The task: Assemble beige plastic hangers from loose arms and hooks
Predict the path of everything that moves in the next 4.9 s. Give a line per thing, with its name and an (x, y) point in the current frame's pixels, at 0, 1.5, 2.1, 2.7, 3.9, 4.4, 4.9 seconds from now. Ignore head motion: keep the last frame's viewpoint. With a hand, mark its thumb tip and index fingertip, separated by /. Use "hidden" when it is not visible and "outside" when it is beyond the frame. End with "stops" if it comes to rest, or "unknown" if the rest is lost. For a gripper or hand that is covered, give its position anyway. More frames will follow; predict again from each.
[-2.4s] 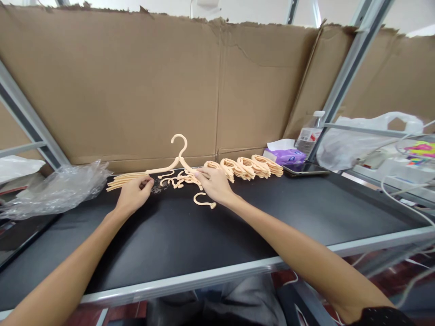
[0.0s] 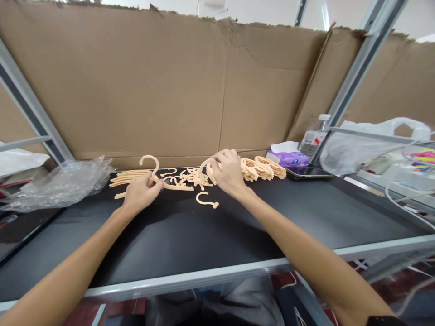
beige folding plastic hanger: (153, 179) (167, 184) (171, 186) (173, 186) (162, 183) (153, 180) (152, 181)
beige notched hanger arm extension: (206, 165) (198, 169) (198, 170) (194, 172) (198, 183) (202, 179) (202, 180)
left hand: (160, 182)/(149, 187) (173, 188)/(164, 193) (177, 190)/(169, 196) (179, 191)/(172, 196) (166, 186)/(158, 192) (162, 182)/(147, 188) (163, 185)/(148, 190)
right hand: (213, 159)/(209, 164) (204, 165)/(201, 169) (199, 168)/(200, 170) (192, 173)/(198, 170) (188, 193)/(191, 199) (191, 188)/(193, 194) (194, 193)/(197, 197)

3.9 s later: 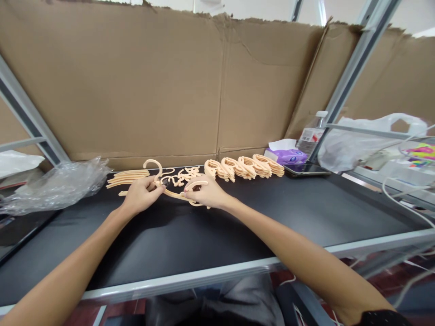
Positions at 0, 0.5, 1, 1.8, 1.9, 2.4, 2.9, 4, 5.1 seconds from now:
beige folding plastic hanger: (158, 183) (149, 180) (149, 182) (152, 190) stops
left hand: (163, 186)/(155, 193) (159, 182)/(143, 189) (159, 185)/(145, 190) (162, 194)/(156, 199) stops
right hand: (184, 193)/(188, 199) (188, 188)/(190, 194) (191, 193)/(194, 197) (188, 197)/(201, 197) stops

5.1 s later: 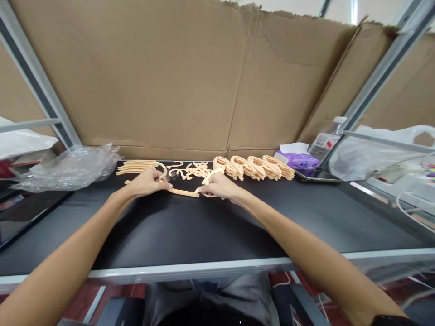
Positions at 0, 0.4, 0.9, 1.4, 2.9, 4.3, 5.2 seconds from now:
beige folding plastic hanger: (162, 182) (162, 183) (163, 184) (163, 183) hidden (163, 157) (157, 166)
beige notched hanger arm extension: (209, 176) (208, 176) (208, 176) (207, 176) hidden (188, 133) (140, 90)
right hand: (199, 192)/(213, 192) (198, 192)/(214, 190) (199, 193)/(212, 193) (198, 192)/(212, 193) (203, 200)/(211, 194) (210, 181)/(209, 185) (210, 179)/(211, 179)

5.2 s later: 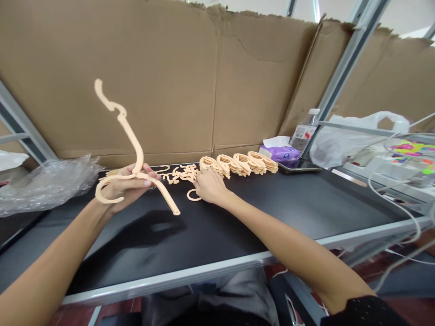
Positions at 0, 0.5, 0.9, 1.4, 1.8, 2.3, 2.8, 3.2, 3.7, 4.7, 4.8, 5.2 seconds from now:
beige folding plastic hanger: (135, 175) (132, 164) (132, 160) (134, 164) (130, 163) (133, 167) (136, 171) (141, 171) (145, 174) stops
beige notched hanger arm extension: (106, 99) (33, 147) (19, 182) (62, 194) (66, 192) (72, 179) (92, 166) (86, 173) (91, 171) (93, 172) stops
beige notched hanger arm extension: hidden (196, 169) (187, 168) (187, 169) (187, 171) (188, 174) (186, 187) (188, 191) stops
left hand: (152, 183)/(149, 170) (148, 168)/(142, 165) (148, 160)/(149, 165) (151, 160)/(156, 167) (162, 176)/(148, 170) (165, 182)/(155, 176) (167, 183)/(156, 180) (171, 186)/(159, 183) (172, 189)/(160, 187) stops
right hand: (196, 181)/(198, 181) (197, 167)/(196, 174) (193, 169)/(190, 172) (193, 172)/(190, 171) (194, 176)/(191, 172) (182, 177)/(187, 183) (183, 186)/(198, 188) (185, 190)/(197, 192) (185, 192)/(199, 195) (182, 195)/(202, 192) (183, 195)/(202, 192) (183, 195)/(201, 196)

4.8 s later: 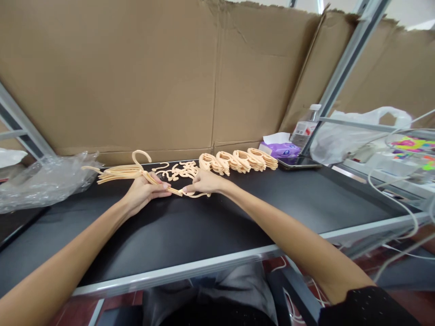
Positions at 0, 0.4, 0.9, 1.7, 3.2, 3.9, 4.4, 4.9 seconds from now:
beige folding plastic hanger: (144, 174) (145, 173) (144, 174) (132, 164) (165, 158) (175, 153) (168, 171) (166, 199)
beige notched hanger arm extension: (92, 168) (94, 167) (80, 164) (77, 185) (101, 161) (142, 164) (126, 162) hidden
beige notched hanger arm extension: (187, 190) (188, 190) (189, 190) (194, 171) (194, 177) (199, 166) (197, 167) hidden
left hand: (171, 187)/(159, 185) (171, 187)/(159, 184) (170, 187)/(159, 185) (163, 172)/(159, 171) (146, 163)/(146, 162) (138, 161)/(150, 162) (142, 163)/(146, 166) (174, 173)/(177, 181)
right hand: (182, 192)/(202, 189) (182, 192)/(201, 192) (183, 193)/(197, 194) (185, 168)/(205, 176) (185, 177)/(174, 174) (196, 167)/(189, 165) (191, 176)/(185, 166) (178, 192)/(175, 186)

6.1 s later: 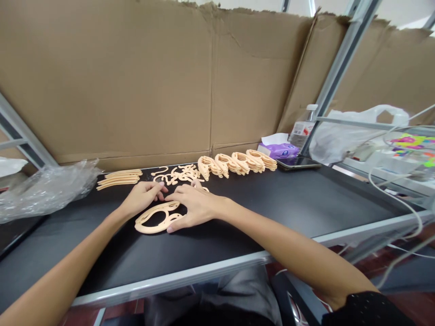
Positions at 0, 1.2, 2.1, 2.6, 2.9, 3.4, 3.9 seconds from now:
beige folding plastic hanger: (158, 218) (206, 164) (204, 164) stops
beige plastic hanger hook: (203, 188) (203, 188) (203, 188) (192, 197) (195, 196) (194, 194) (176, 209)
beige curved hanger arm: hidden hidden hidden (120, 185) (120, 192) (129, 192) (133, 197)
left hand: (166, 184)/(167, 193) (160, 181)/(163, 191) (160, 181)/(162, 192) (134, 188)/(137, 182) (135, 189)/(139, 188) (146, 188)/(149, 190) (150, 192)/(154, 194)
right hand: (168, 233)/(165, 203) (203, 163)/(211, 157) (197, 161)/(205, 159) (184, 203)/(187, 204) (192, 200)/(190, 202) (192, 198)/(190, 202) (186, 203)/(183, 202)

